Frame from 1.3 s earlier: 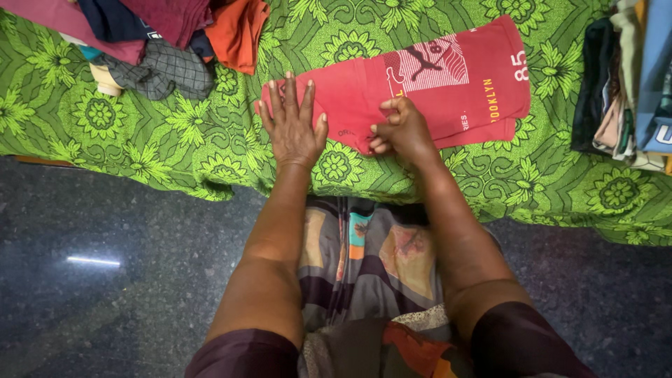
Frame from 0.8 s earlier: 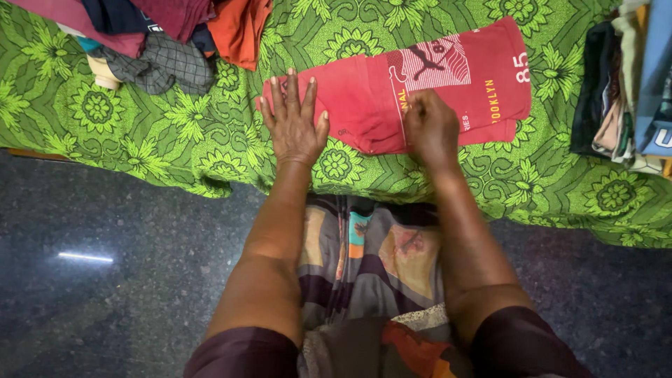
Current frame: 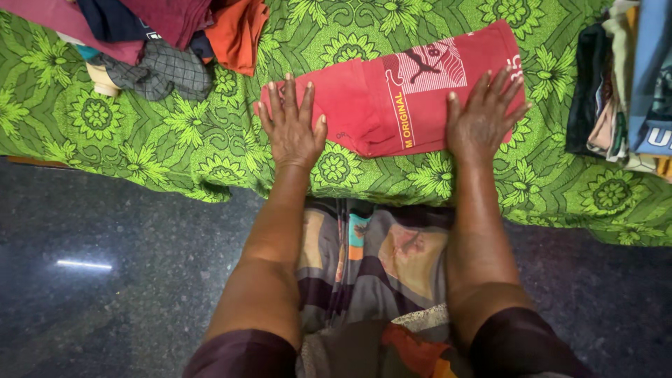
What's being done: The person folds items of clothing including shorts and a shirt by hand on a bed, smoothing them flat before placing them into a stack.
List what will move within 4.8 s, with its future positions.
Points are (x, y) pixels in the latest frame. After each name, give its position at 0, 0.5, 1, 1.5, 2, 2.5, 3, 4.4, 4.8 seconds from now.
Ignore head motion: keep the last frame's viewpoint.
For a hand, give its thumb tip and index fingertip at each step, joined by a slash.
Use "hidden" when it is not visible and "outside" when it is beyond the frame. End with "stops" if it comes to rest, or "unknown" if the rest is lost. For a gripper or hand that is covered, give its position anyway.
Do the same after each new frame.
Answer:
red printed shorts: (399, 94) (399, 94) (399, 94) (399, 94) (399, 94) (402, 89) (360, 97) (413, 94) (401, 92)
left hand: (323, 116)/(309, 81) (323, 115)/(309, 81) (322, 114)/(309, 78) (325, 111)/(310, 77) (291, 117)/(254, 101) (282, 84)/(275, 82) (229, 90)/(221, 89) (441, 103)/(432, 74) (372, 122)/(352, 83)
right hand: (445, 93)/(486, 66) (414, 90)/(432, 51) (499, 86)/(526, 56) (501, 125)/(537, 104) (498, 127)/(536, 105) (500, 131)/(537, 111) (501, 131)/(538, 110) (497, 130)/(539, 111) (495, 128)/(536, 107)

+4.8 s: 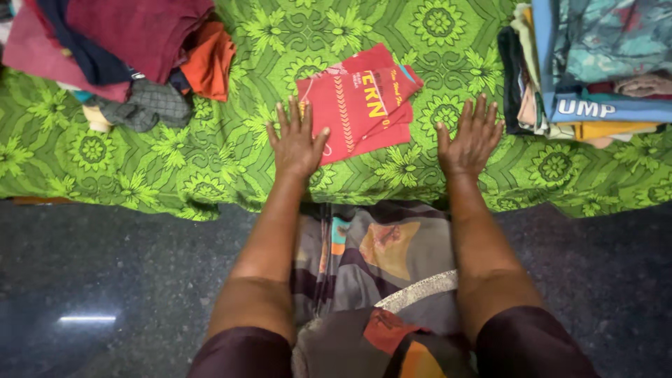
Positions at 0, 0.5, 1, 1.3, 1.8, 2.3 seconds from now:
left hand: (332, 130)/(311, 101) (324, 140)/(306, 108) (309, 140)/(300, 111) (310, 142)/(298, 115) (312, 141)/(300, 108) (314, 139)/(301, 108)
right hand: (439, 121)/(470, 99) (372, 109)/(397, 75) (327, 107)/(349, 72) (291, 114)/(294, 82) (371, 60)/(388, 34) (341, 124)/(356, 90)

